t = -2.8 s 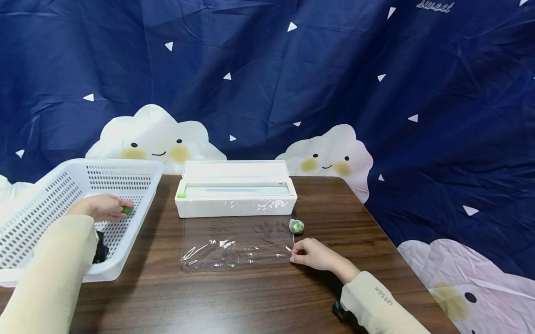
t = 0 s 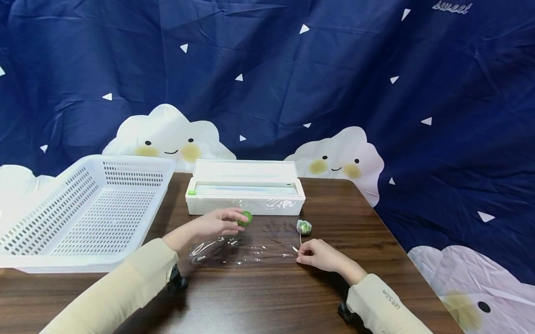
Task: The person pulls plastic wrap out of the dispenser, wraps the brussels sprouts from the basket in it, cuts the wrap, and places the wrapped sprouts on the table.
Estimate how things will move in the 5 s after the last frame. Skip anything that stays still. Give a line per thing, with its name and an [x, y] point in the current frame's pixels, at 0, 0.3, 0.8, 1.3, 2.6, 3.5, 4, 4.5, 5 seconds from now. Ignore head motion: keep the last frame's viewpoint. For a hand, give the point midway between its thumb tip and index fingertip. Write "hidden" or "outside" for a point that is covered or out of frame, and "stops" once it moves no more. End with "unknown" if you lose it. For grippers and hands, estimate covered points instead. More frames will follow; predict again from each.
green brussels sprout: [245, 219] [250, 230] [253, 245] [254, 245] [252, 243] [252, 243] [253, 238] stops
clear plastic wrap sheet: [246, 242] [248, 246] [250, 240] [250, 241] [248, 241] [248, 235] [250, 231] stops
left hand: [248, 225] [253, 235] [256, 248] [260, 246] [205, 263] [206, 240] [208, 230] [207, 230] [208, 235]
right hand: [305, 261] [306, 261] [305, 261] [305, 261] [306, 262] [306, 244] [305, 234] [300, 233] [299, 235]

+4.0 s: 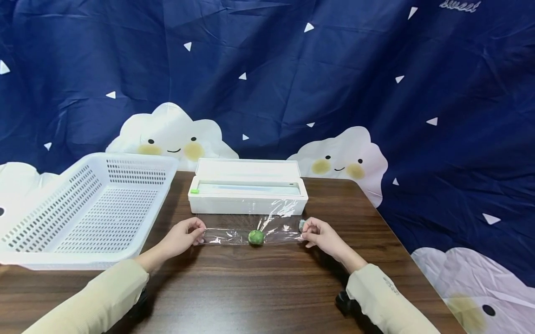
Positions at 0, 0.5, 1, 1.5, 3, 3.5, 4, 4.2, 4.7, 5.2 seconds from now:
green brussels sprout: [256, 238] [255, 235] [256, 235] [256, 235] [256, 233] [256, 233] [256, 232] [256, 232] [256, 227] [256, 227]
left hand: [211, 229] [209, 229] [211, 235] [213, 236] [231, 229] [256, 233] [252, 235] [251, 233] [249, 229] [251, 224]
right hand: [308, 235] [302, 234] [302, 235] [299, 240] [287, 230] [268, 232] [269, 233] [269, 229] [269, 224] [269, 224]

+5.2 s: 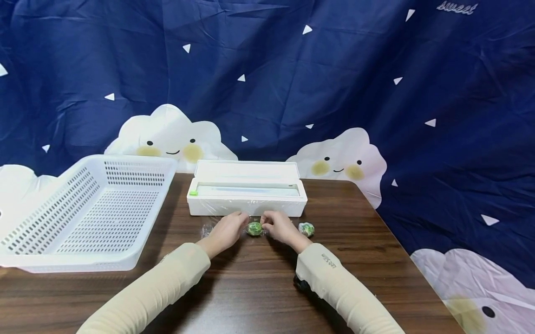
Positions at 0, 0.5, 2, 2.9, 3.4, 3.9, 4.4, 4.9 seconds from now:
left hand: [250, 226] [251, 230] [248, 234] [249, 234] [246, 219] [225, 195] [202, 192] [202, 192]
right hand: [268, 225] [268, 229] [267, 229] [267, 234] [265, 223] [251, 207] [231, 197] [216, 192]

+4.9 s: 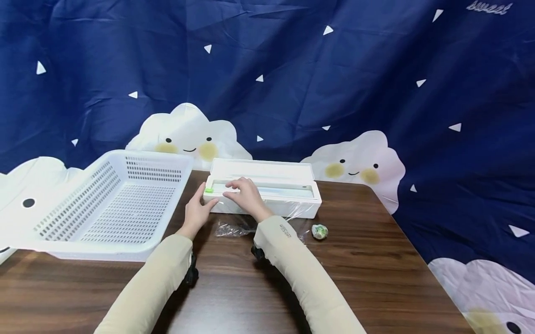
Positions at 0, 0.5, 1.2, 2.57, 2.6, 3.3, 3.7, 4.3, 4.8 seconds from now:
green cutter slider: [209, 190] [209, 191] [210, 190] [263, 193] [265, 193] [311, 196] [317, 196] stops
left hand: [217, 190] [217, 190] [218, 190] [218, 191] [218, 191] [216, 191] [217, 191] [218, 191] [231, 194]
right hand: [231, 190] [218, 189] [220, 190] [271, 193] [274, 193] [320, 196] [324, 197] [327, 193] [313, 199]

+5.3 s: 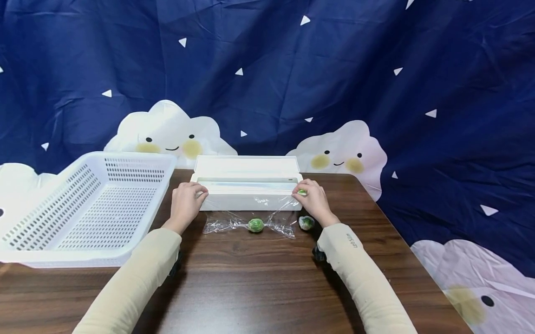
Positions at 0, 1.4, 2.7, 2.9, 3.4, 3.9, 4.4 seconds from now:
clear plastic wrap sheet: [251, 217] [252, 224] [252, 235] stops
left hand: [214, 193] [214, 216] [210, 245] [211, 248] [222, 236] [250, 228] [258, 232]
right hand: [299, 194] [304, 214] [302, 243] [298, 238] [296, 230] [275, 229] [266, 229]

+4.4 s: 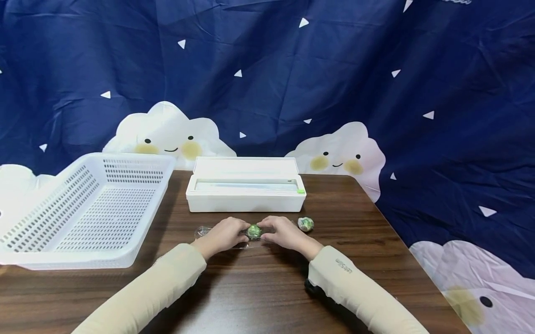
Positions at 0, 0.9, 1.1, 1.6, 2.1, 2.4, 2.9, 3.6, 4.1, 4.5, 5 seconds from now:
green brussels sprout: [253, 232] [252, 231] [252, 233] [252, 236] [252, 237] [251, 237] [251, 239] stops
left hand: [257, 234] [249, 234] [247, 235] [251, 242] [249, 241] [247, 241] [245, 242] [250, 243] [251, 239] [256, 233] [250, 227]
right hand: [265, 230] [264, 230] [264, 233] [263, 238] [266, 241] [269, 242] [267, 247] [266, 250] stops

